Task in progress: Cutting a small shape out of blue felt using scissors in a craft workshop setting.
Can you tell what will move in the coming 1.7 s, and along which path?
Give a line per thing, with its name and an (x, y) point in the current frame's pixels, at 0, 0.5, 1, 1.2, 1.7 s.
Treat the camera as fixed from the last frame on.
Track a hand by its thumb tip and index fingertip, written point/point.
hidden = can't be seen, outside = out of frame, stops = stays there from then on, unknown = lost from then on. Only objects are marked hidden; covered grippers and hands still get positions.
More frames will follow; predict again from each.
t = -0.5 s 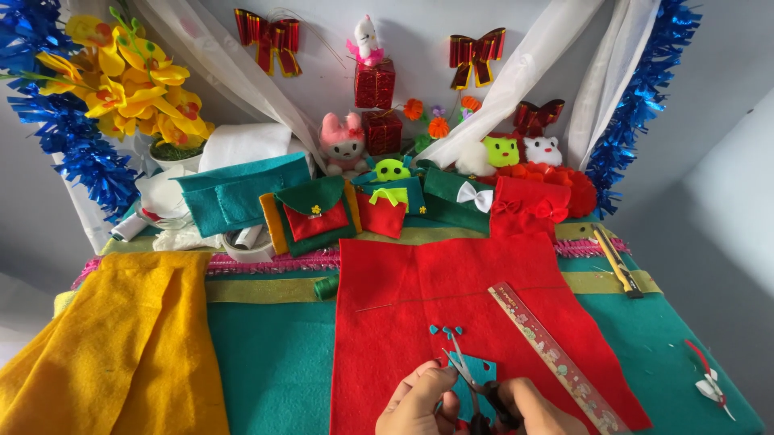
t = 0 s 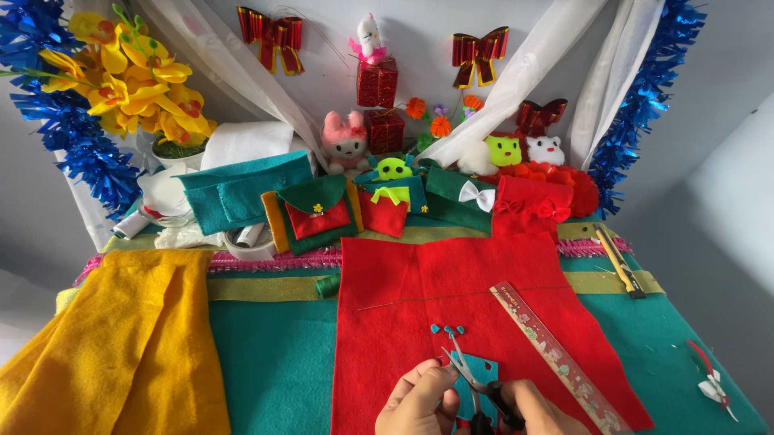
left hand: (442, 370)/(435, 366) (444, 369)/(442, 359) (444, 370)/(450, 361) (440, 362)/(437, 352) (444, 369)/(429, 358)
right hand: (505, 423)/(499, 396) (510, 420)/(501, 390) (509, 421)/(501, 391) (498, 428)/(496, 394) (487, 431)/(486, 386)

